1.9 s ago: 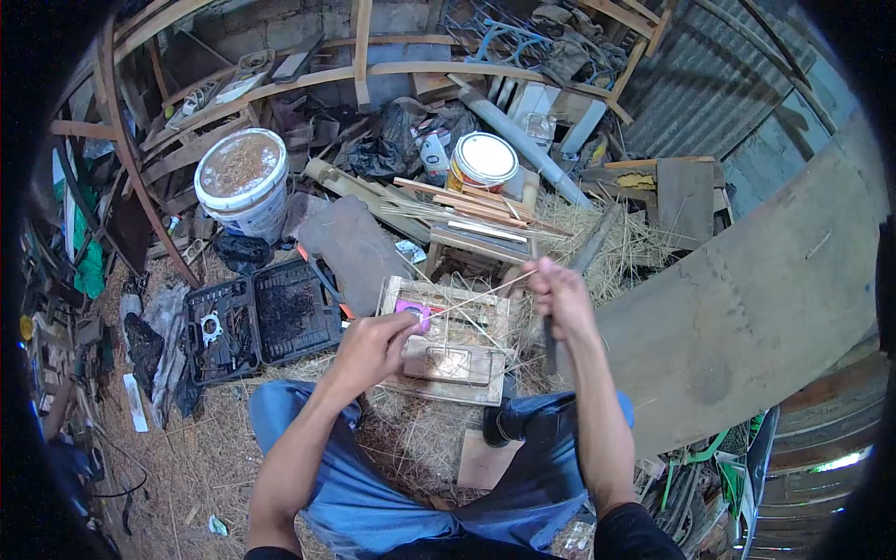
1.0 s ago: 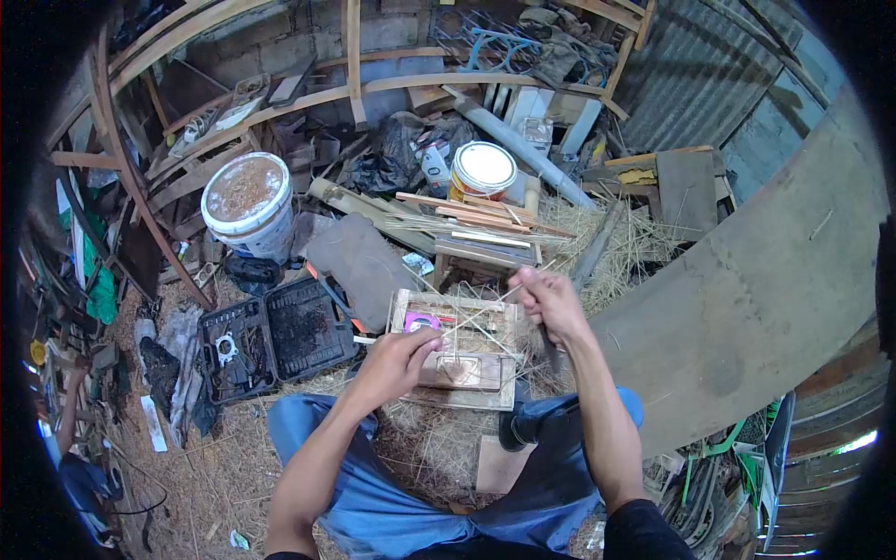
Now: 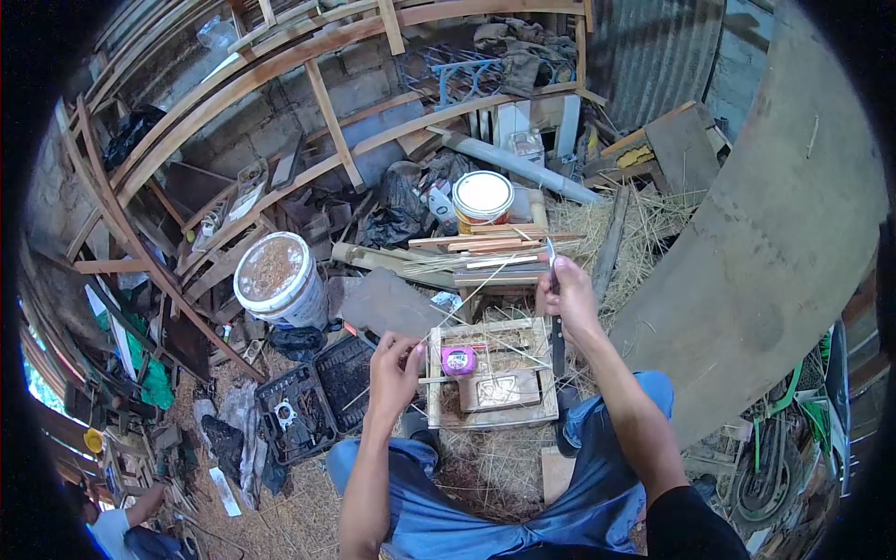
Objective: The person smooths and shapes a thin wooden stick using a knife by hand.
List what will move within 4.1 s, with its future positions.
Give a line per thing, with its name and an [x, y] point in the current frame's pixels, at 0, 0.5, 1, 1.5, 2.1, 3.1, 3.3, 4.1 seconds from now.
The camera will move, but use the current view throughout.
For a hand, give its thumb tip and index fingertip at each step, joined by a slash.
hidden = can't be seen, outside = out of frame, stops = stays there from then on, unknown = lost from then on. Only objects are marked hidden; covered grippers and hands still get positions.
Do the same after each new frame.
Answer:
knife with dark handle: [554, 305] [527, 320] [536, 327] [566, 304] [502, 351] [543, 309] [593, 289] [514, 340]
thin wooden stick: [441, 323] [471, 331] [479, 332] [464, 316] [455, 317] [460, 345] [435, 324] [487, 320]
left hand: [420, 345]/[420, 339] [449, 356]/[451, 348] [454, 362]/[456, 351] [431, 355]/[433, 348] [440, 347]/[443, 343] [439, 360]/[441, 352] [412, 356]/[412, 352] [452, 352]/[454, 350]
right hand: [559, 255]/[541, 253] [516, 284]/[498, 290] [506, 288]/[501, 299] [559, 266]/[547, 266] [488, 321]/[480, 318] [532, 281]/[523, 295] [584, 252]/[571, 257] [496, 301]/[482, 314]

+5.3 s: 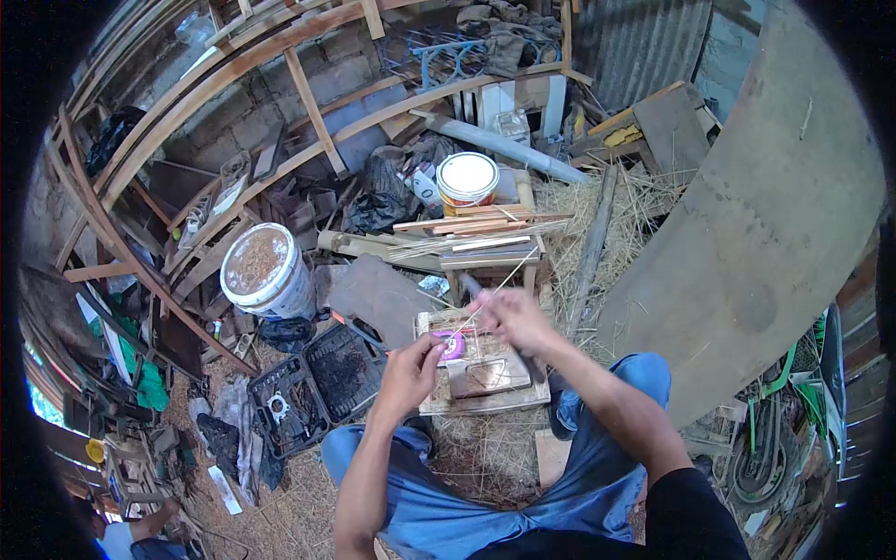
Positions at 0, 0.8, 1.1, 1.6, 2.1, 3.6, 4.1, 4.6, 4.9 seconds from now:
knife with dark handle: [501, 325] [512, 318] [504, 330] [492, 361] [513, 312] [535, 297] [502, 313] [624, 244] [487, 345]
thin wooden stick: [469, 318] [420, 335] [393, 333] [436, 318] [517, 260] [418, 221] [496, 267] [372, 238] [472, 265]
left hand: [440, 344]/[441, 341] [419, 336]/[417, 330] [404, 318]/[400, 309] [438, 319]/[437, 320] [447, 336]/[450, 338] [396, 323]/[405, 322] [430, 338]/[436, 334] [359, 328]/[369, 330] [442, 319]/[445, 318]
right hand: [481, 290]/[473, 308] [490, 305]/[485, 283] [477, 309]/[477, 313] [464, 325]/[460, 338] [495, 270]/[479, 279] [518, 253]/[508, 253] [482, 277]/[474, 291] [631, 208]/[622, 202] [458, 304]/[447, 291]

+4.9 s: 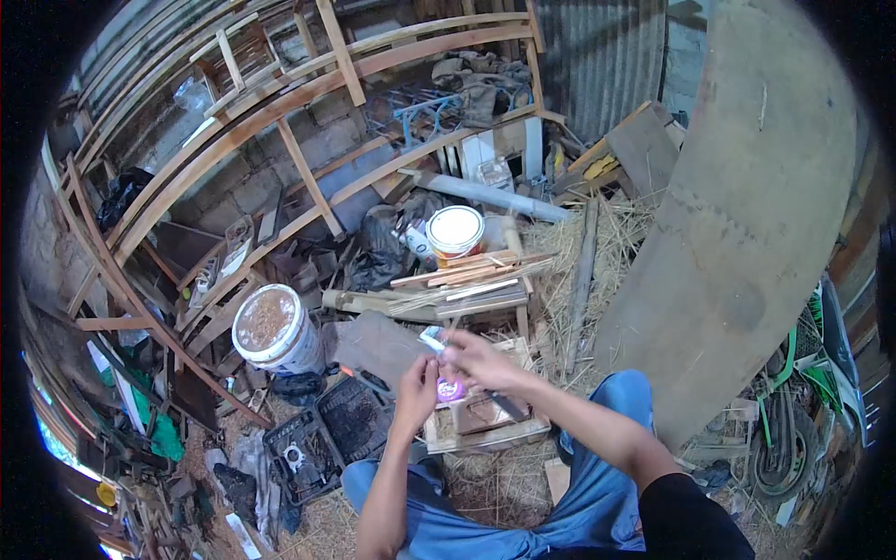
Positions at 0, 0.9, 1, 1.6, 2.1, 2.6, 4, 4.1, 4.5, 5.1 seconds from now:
knife with dark handle: [476, 379] [563, 298] [562, 296] [478, 356] [535, 312] [505, 348] [549, 313] [573, 300] [494, 357] [521, 330]
thin wooden stick: [456, 311] [475, 339] [475, 337] [494, 294] [469, 331] [477, 294] [459, 333] [444, 336] [478, 303] [474, 332]
left hand: [434, 360]/[438, 360] [407, 394]/[411, 393] [409, 391]/[413, 390] [430, 373]/[434, 370] [407, 381]/[411, 375] [421, 371]/[423, 366] [397, 379]/[396, 375] [382, 382]/[383, 379] [421, 372]/[424, 367] [408, 384]/[410, 378]
right hand: [446, 345]/[437, 336] [543, 264]/[536, 277] [543, 260]/[536, 272] [451, 332]/[439, 333] [514, 279]/[505, 294] [478, 316]/[470, 312] [530, 265]/[521, 283] [564, 249]/[552, 264] [465, 329]/[458, 318] [498, 299]/[493, 313]

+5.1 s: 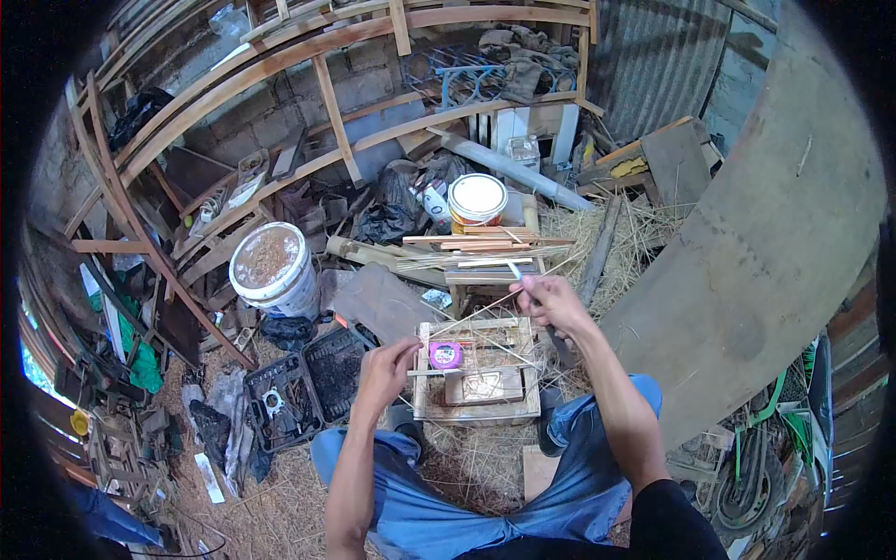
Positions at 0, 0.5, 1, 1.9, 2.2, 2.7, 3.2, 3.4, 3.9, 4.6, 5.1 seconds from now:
knife with dark handle: [540, 311] [569, 306] [500, 342] [522, 321] [562, 298] [509, 336] [554, 303] [507, 333] [555, 302] [570, 296] [561, 300]
thin wooden stick: [493, 304] [430, 277] [520, 288] [503, 293] [480, 314] [527, 292] [485, 310] [515, 293] [482, 310] [469, 272] [478, 312]
left hand: [414, 346]/[417, 339] [381, 329]/[383, 325] [440, 335]/[441, 328] [429, 340]/[428, 336] [415, 352]/[417, 353] [446, 347]/[447, 349] [418, 350]/[420, 349] [436, 346]/[437, 346] [414, 347]/[417, 351] [399, 334]/[404, 340] [408, 342]/[411, 349]
right hand: [524, 274]/[514, 287] [555, 263]/[539, 267] [475, 311]/[462, 319] [503, 282]/[490, 294] [550, 261]/[536, 271] [487, 310]/[481, 322] [542, 259]/[529, 272] [490, 297]/[477, 308] [540, 263]/[530, 277] [564, 251]/[547, 259] [546, 261]/[536, 275]

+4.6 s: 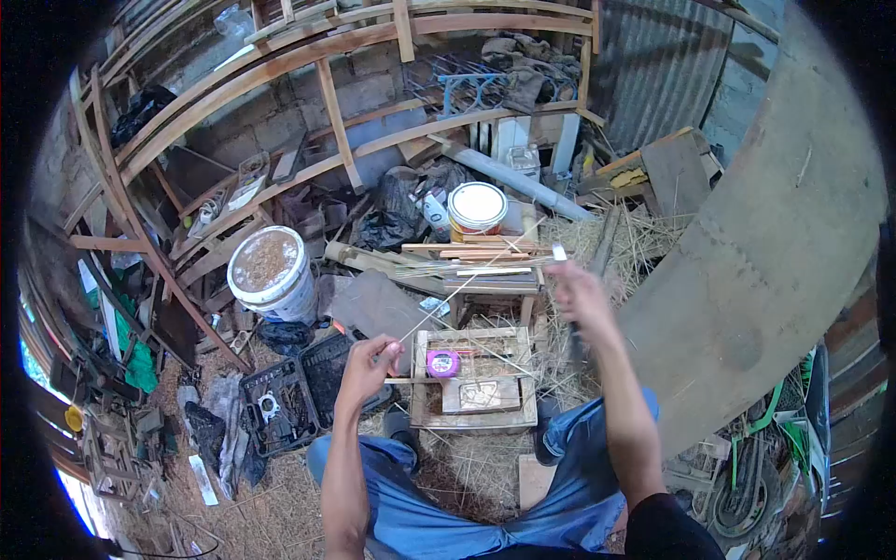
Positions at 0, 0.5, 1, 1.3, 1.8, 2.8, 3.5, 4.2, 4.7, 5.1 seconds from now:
knife with dark handle: [570, 307] [560, 311] [612, 279] [586, 297] [567, 295] [509, 345] [511, 341] [512, 345] [583, 310] [517, 341]
thin wooden stick: [469, 281] [477, 321] [447, 320] [470, 296] [491, 315] [477, 340] [460, 354] [452, 354] [431, 367] [450, 360]
left hand: [397, 343]/[402, 349] [406, 351]/[409, 357] [385, 352]/[385, 359] [394, 349]/[396, 353] [428, 356]/[430, 356] [465, 357]/[472, 355] [453, 358]/[458, 353] [446, 366]/[447, 349] [440, 366]/[439, 355] [447, 369]/[453, 349]
right hand: [564, 262]/[547, 270] [546, 272]/[536, 286] [616, 241]/[599, 250] [571, 258]/[567, 259] [555, 257]/[553, 265] [489, 308]/[473, 322] [485, 309]/[476, 328] [487, 305]/[476, 323] [573, 258]/[558, 267] [493, 301]/[484, 321]

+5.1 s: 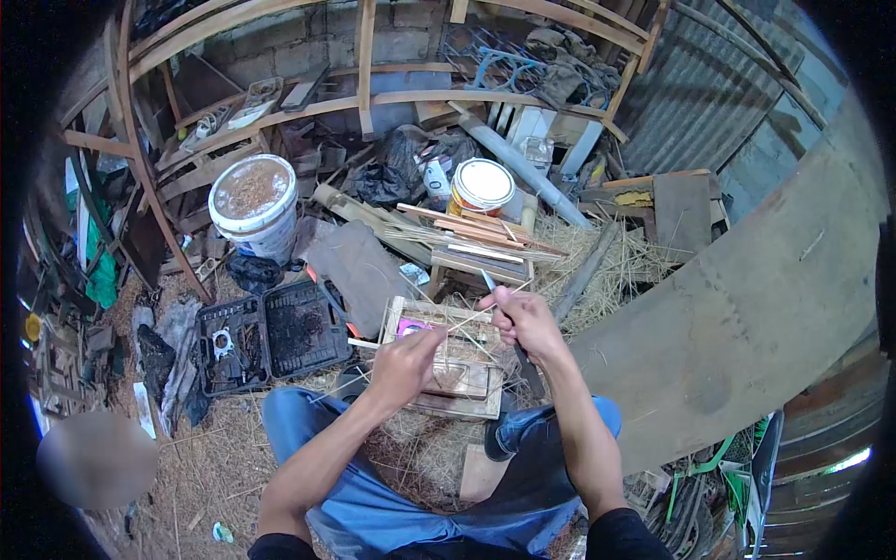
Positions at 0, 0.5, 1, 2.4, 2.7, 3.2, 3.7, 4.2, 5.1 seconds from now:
knife with dark handle: [512, 333] [572, 308] [539, 320] [456, 330] [493, 331] [461, 334] [505, 322] [593, 296] [593, 291]
thin wooden stick: [437, 337] [421, 321] [431, 315] [350, 204] [365, 197] [526, 229] [516, 288] [456, 283] [495, 296]
left hand: [430, 346]/[443, 327] [418, 331]/[420, 316] [429, 319]/[445, 308] [401, 265]/[408, 267] [394, 271]/[397, 269] [435, 315]/[441, 310] [418, 334]/[426, 324] [369, 317]/[371, 315] [393, 328]/[400, 323]
right hand: [498, 286]/[481, 304] [579, 259]/[561, 271] [537, 267]/[517, 280] [433, 300]/[440, 301] [473, 299]/[473, 281] [456, 297]/[437, 298] [493, 292]/[479, 303] [594, 257]/[576, 265] [598, 254]/[575, 268]

